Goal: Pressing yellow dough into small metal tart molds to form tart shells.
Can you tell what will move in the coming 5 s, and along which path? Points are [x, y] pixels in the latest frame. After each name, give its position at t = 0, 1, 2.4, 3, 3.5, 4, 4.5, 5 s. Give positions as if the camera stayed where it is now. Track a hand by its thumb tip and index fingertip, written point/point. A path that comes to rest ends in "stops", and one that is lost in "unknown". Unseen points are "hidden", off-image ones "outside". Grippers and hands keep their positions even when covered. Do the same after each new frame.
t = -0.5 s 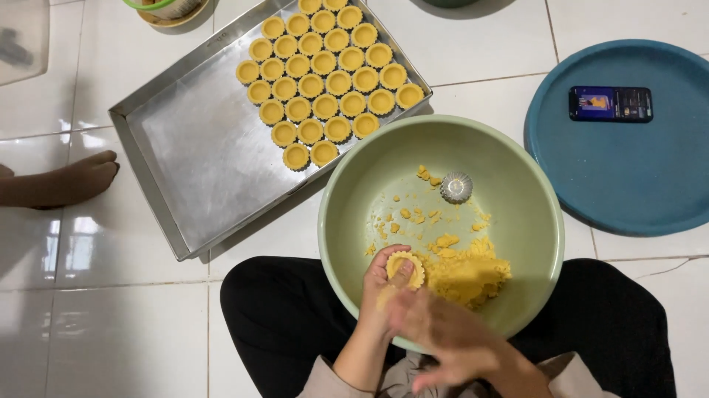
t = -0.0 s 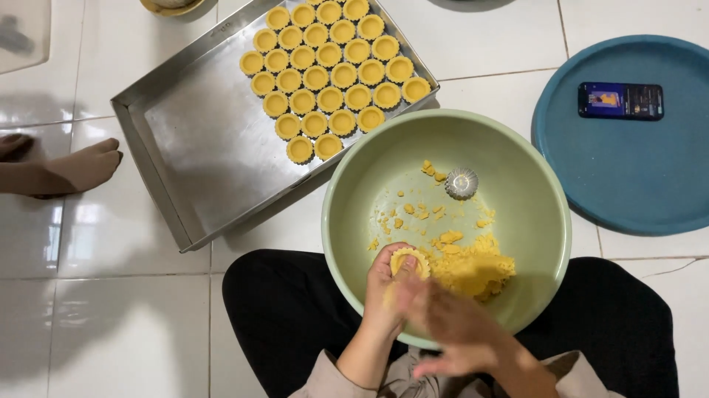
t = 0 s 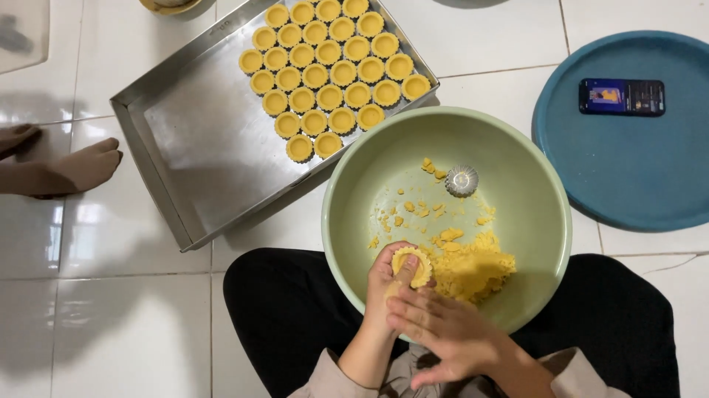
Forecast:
dough-lined fluted metal tart mold: [411, 266] [431, 277] hidden [444, 276] [447, 276] [439, 282] [428, 282] [430, 291]
left hand: [415, 255]/[415, 252] [426, 275]/[437, 245] [408, 241]/[432, 221] [422, 245]/[460, 223] [415, 251]/[442, 226] [414, 249]/[452, 233] [395, 241]/[443, 262] [399, 242]/[445, 274]
right hand: [408, 385]/[391, 316] [432, 272]/[432, 261] [414, 332]/[399, 261] [436, 311]/[446, 223] [529, 290]/[440, 243] [432, 249]/[411, 228] [459, 255]/[437, 252] [429, 272]/[426, 274]

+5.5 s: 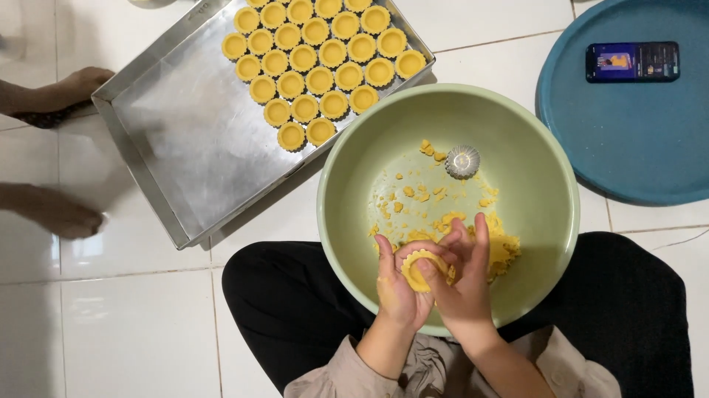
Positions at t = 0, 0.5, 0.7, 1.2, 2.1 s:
left hand: [377, 237]/[439, 259] [376, 232]/[443, 262] [387, 230]/[441, 261] [392, 230]/[440, 263] [397, 239]/[443, 241]
right hand: [425, 260]/[479, 218] [409, 275]/[460, 212] [426, 267]/[413, 256] [425, 267]/[413, 262] [449, 249]/[427, 243]

